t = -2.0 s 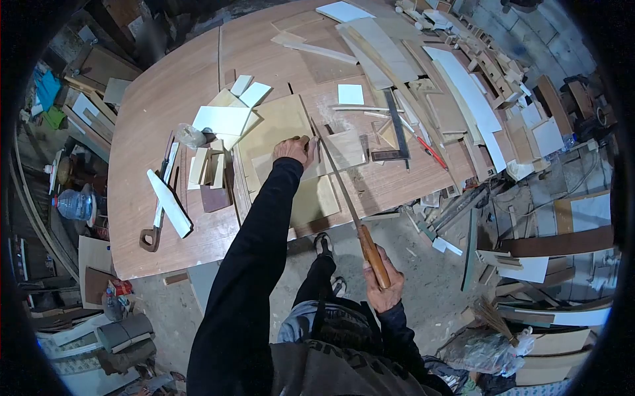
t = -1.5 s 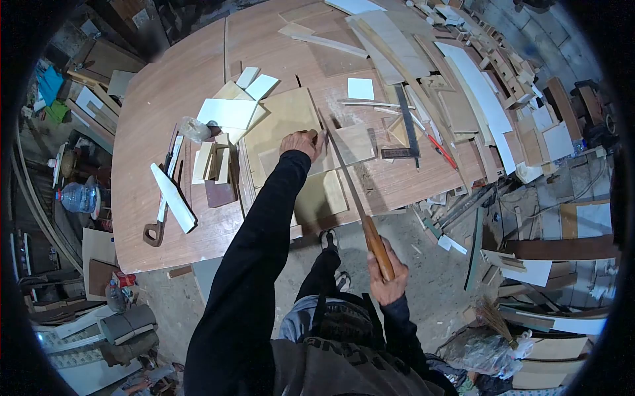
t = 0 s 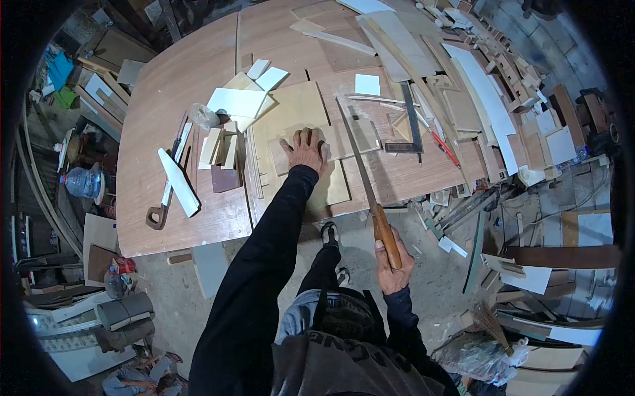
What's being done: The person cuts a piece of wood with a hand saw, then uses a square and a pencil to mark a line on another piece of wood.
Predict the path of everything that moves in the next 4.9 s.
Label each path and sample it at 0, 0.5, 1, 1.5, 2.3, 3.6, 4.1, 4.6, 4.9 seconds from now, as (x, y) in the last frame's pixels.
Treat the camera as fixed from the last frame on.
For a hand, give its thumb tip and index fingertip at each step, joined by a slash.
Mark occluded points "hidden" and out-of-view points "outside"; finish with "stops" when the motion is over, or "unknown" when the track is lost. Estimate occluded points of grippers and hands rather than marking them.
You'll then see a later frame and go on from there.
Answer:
hand saw with orange wooden handle: (367, 186) (365, 189) (369, 194) (381, 211) (379, 226) (364, 190) (361, 183) (359, 176) (357, 170)
rectangular plywood board: (325, 147) (328, 147) (326, 150) (330, 156) (328, 162) (327, 146) stops
left hand: (322, 148)/(314, 129) (328, 147)/(317, 126) (332, 148)/(320, 130) (335, 161)/(329, 146) (335, 167)/(333, 154) (331, 133)/(324, 129) (333, 127)/(322, 132) stops
right hand: (379, 244)/(388, 227) (379, 246)/(391, 229) (384, 260)/(396, 243) (396, 282)/(408, 264) (392, 294)/(405, 275) (377, 253)/(388, 234) (373, 240)/(384, 222) (373, 233)/(381, 215) (369, 229)/(378, 208)

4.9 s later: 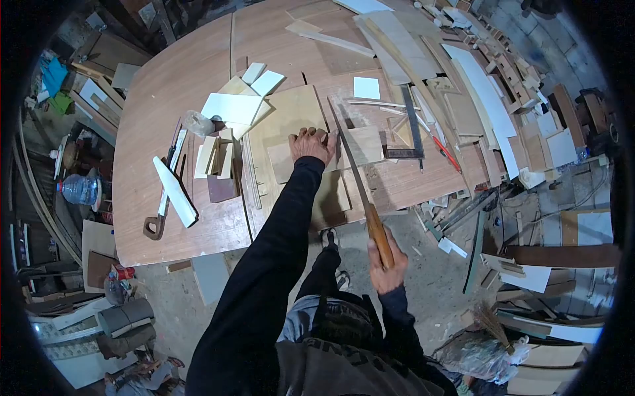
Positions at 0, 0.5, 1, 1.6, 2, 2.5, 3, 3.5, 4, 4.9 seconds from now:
hand saw with orange wooden handle: (358, 181) (353, 173) (354, 175) (367, 166) (362, 180) (361, 181) (371, 172) (312, 135) (292, 122) (288, 118)
left hand: (335, 134)/(323, 140) (324, 145)/(320, 139) (338, 168)/(326, 140) (333, 176)/(326, 139) (337, 168)/(325, 139) (337, 161)/(326, 141) (336, 170)/(326, 141) (305, 139)/(303, 140) (280, 121)/(279, 124) (282, 128)/(274, 119)
right hand: (371, 242)/(381, 221) (362, 222)/(370, 205) (366, 222)/(374, 206) (377, 223)/(389, 206) (375, 238)/(386, 221) (374, 238)/(386, 220) (370, 223)/(384, 202) (304, 207)/(312, 173) (416, 169)/(424, 158) (431, 147)/(432, 147)

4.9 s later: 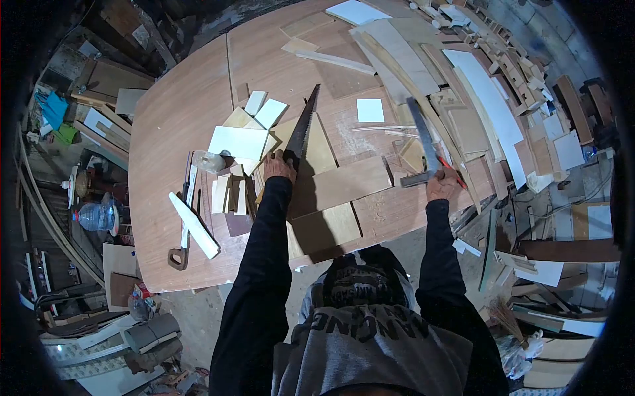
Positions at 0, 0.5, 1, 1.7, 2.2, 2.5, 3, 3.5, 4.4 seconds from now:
metal try square: (428, 148) (346, 178) stops
dark pencil: (426, 177) (426, 177) (426, 177) (426, 177) (426, 177) (426, 177) (404, 184) (370, 195) (370, 195)
left hand: (290, 162)/(282, 153) (340, 191)/(336, 171) (345, 220)/(342, 178) (346, 219)/(341, 175) (345, 219)/(342, 175) (347, 218)/(342, 176) (347, 219)/(343, 175) (345, 219)/(348, 177) (345, 217)/(340, 172)
right hand: (436, 170)/(437, 169) (366, 200)/(366, 199) (354, 208)/(356, 206) (357, 204)/(356, 204) (363, 204)/(362, 204) (423, 185)/(430, 180) (401, 193)/(404, 187) (357, 210)/(359, 204) (357, 207)/(359, 204)

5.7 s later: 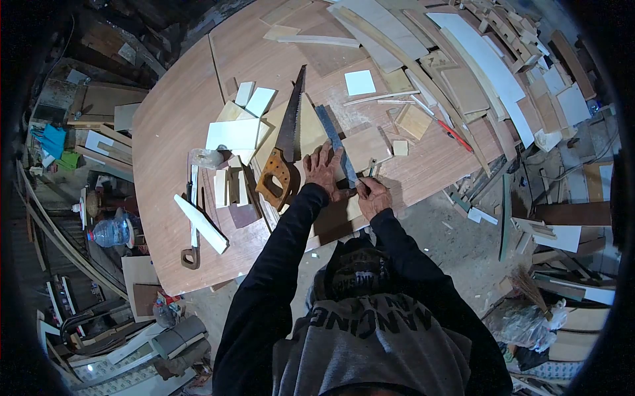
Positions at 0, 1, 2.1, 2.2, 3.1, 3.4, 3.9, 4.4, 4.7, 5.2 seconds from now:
dark pencil: (371, 169) (382, 175) (365, 181) (364, 180) (383, 182) (373, 162) (357, 148) (359, 147) (364, 152) (368, 154)
right hand: (358, 183)/(360, 180) (378, 183)/(393, 159) (355, 182)/(353, 185) (355, 182)/(353, 185) (381, 176)/(371, 180) (371, 162)/(370, 160) (353, 151)/(350, 141) (356, 149)/(353, 139) (360, 153)/(355, 142) (362, 150)/(358, 145)

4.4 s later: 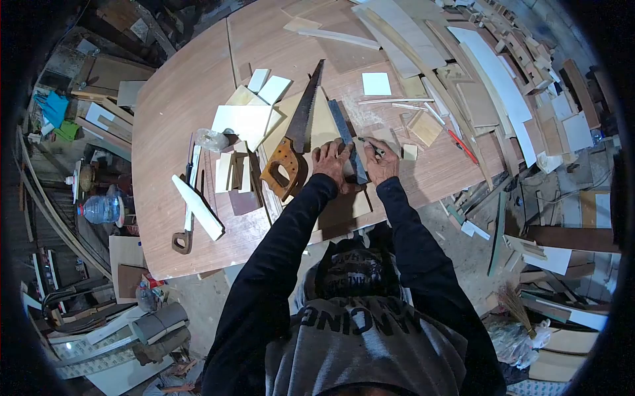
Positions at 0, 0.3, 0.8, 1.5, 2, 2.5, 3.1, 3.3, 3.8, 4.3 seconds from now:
dark pencil: (371, 146) (376, 151) (380, 154) (386, 155) (383, 156) (371, 152) (369, 152) (369, 152) (368, 151) (381, 196)
right hand: (368, 147)/(366, 138) (372, 152)/(368, 141) (375, 149)/(370, 144) (377, 148)/(373, 143) (377, 149)/(372, 145) (366, 150)/(365, 143) (365, 152)/(363, 142) (364, 151)/(362, 142) (361, 149)/(363, 142) (380, 191)/(380, 192)

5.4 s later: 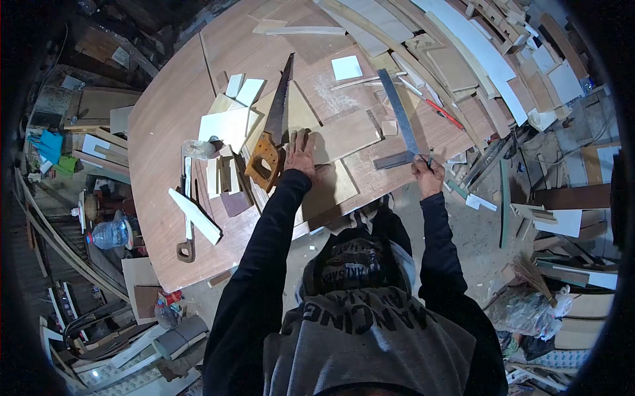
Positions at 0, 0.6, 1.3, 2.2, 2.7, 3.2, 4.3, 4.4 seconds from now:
metal try square: (405, 127) (358, 140) (330, 140) stops
dark pencil: (430, 161) (384, 167) (358, 164) (356, 156) stops
left hand: (327, 169)/(311, 132) (328, 162)/(313, 132) (329, 158)/(321, 130) stops
right hand: (415, 158)/(414, 163) (372, 169)/(374, 172) (344, 169)/(346, 175) (342, 157)/(342, 161) stops

